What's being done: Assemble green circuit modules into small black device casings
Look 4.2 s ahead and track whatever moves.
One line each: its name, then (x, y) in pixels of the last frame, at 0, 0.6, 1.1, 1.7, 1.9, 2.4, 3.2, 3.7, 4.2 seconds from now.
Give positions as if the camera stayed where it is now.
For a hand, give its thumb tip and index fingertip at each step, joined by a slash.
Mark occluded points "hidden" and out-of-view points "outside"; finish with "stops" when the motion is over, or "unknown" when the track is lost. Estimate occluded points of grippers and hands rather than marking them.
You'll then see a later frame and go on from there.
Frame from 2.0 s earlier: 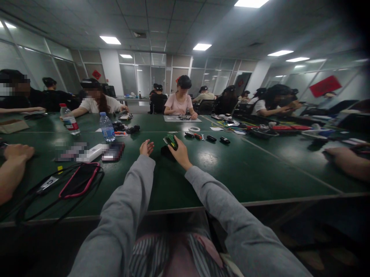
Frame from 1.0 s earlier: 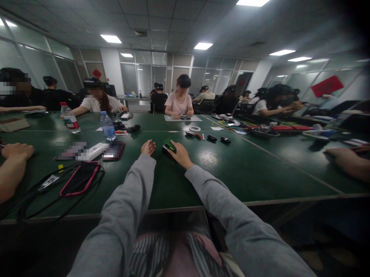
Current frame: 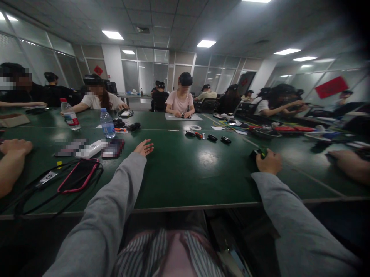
green circuit module: (262, 153) (251, 153) (165, 146) (162, 148) (162, 148) (161, 147) (156, 148) (156, 147) (154, 145)
small black device casing: (258, 156) (248, 155) (165, 151) (166, 154) (165, 153) (166, 150) (174, 145) (169, 145) (165, 150)
left hand: (147, 140)/(150, 140) (149, 140)/(151, 141) (165, 143)/(163, 140) (160, 140)/(160, 137) (160, 139)/(164, 138) (163, 141)/(168, 145) (151, 139)/(160, 141) (150, 138)/(160, 140) (149, 136)/(160, 138)
right hand: (260, 153)/(268, 149) (248, 155)/(253, 150) (169, 152)/(169, 140) (169, 145)/(165, 150) (167, 147)/(166, 147) (163, 156)/(168, 145) (170, 147)/(177, 143) (173, 147)/(173, 145) (171, 150)/(169, 148)

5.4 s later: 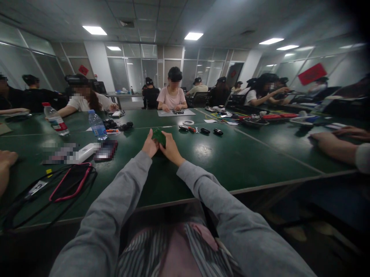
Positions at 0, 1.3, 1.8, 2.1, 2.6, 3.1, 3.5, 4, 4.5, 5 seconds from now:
green circuit module: (158, 137) (206, 139) (253, 143) (238, 140) (215, 134) (154, 148) (155, 149) stops
small black device casing: (161, 142) (203, 143) (250, 146) (235, 143) (213, 138) (154, 152) (157, 154) stops
right hand: (162, 144)/(162, 131) (206, 140)/(207, 134) (255, 139)/(255, 138) unknown

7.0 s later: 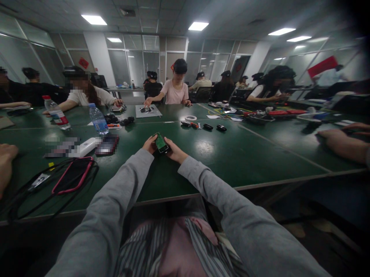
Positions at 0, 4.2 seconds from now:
small black device casing: (164, 149) (162, 142)

